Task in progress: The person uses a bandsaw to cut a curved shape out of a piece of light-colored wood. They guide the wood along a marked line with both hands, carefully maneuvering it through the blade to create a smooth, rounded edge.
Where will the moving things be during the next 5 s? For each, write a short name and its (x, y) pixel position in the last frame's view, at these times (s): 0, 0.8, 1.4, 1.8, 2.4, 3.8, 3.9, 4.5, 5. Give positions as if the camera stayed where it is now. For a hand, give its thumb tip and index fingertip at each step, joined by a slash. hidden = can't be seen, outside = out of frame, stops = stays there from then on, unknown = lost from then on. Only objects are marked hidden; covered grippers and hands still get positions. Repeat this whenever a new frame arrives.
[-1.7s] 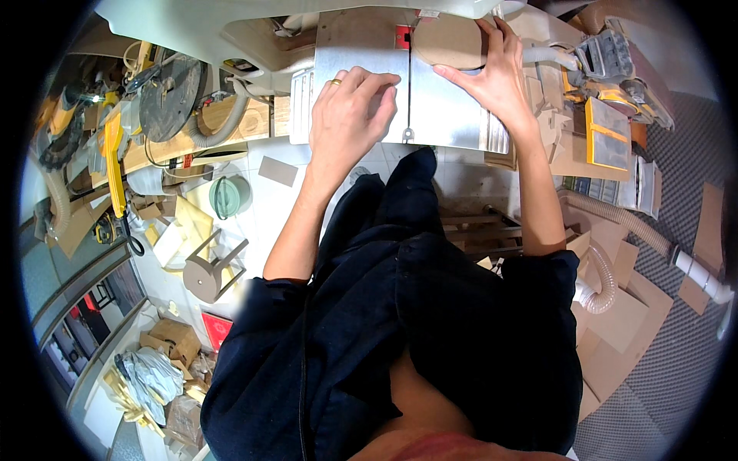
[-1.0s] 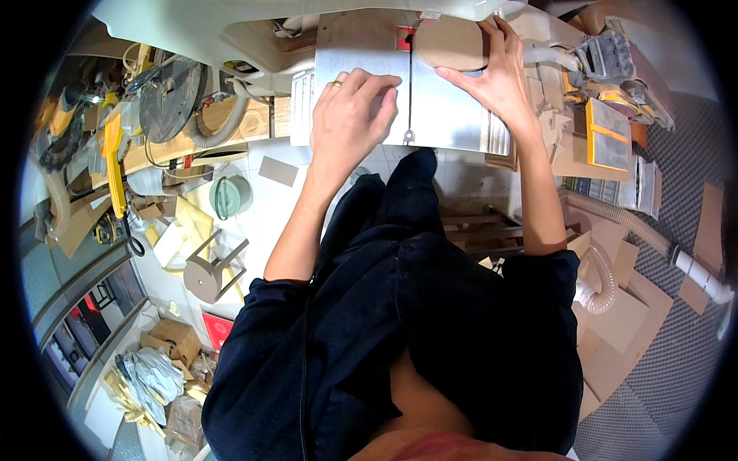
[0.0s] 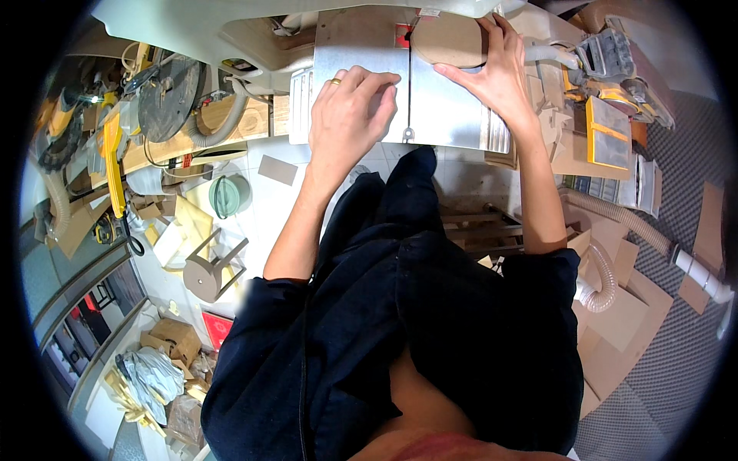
light-colored oval wood piece: (450, 40) (449, 39) (449, 39) (449, 40) (448, 39) (448, 38) (448, 40) (451, 48) (449, 64)
left hand: (390, 95)/(393, 84) (391, 94)/(393, 84) (391, 95)/(393, 84) (390, 94)/(393, 84) (391, 94)/(393, 84) (389, 94)/(392, 85) (389, 94)/(392, 86) (394, 24)/(397, 14) (382, 117)/(382, 110)
right hand: (438, 71)/(478, 18) (439, 70)/(479, 17) (438, 70)/(479, 16) (438, 70)/(478, 16) (438, 70)/(480, 16) (438, 66)/(480, 15) (438, 67)/(480, 16) (437, 84)/(479, 27) (441, 111)/(473, 40)

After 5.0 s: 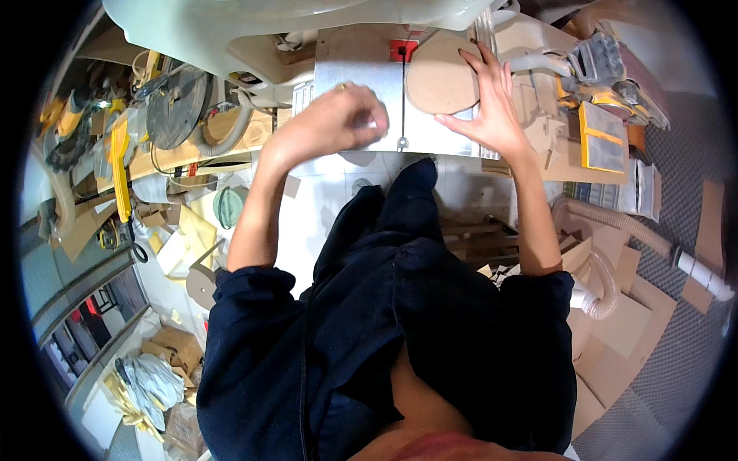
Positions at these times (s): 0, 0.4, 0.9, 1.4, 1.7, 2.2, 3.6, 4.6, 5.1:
light-colored oval wood piece: (443, 76) (441, 82) (445, 101) (444, 83) (445, 83) (441, 77) stops
left hand: (379, 127)/(379, 121) (395, 116)/(397, 94) (378, 106)/(384, 103) (376, 86)/(378, 83) stops
right hand: (436, 122)/(464, 52) (422, 128)/(481, 60) (426, 145)/(477, 83) (444, 132)/(469, 64) (441, 124)/(475, 64) (444, 117)/(467, 58) (442, 113)/(471, 55) unknown

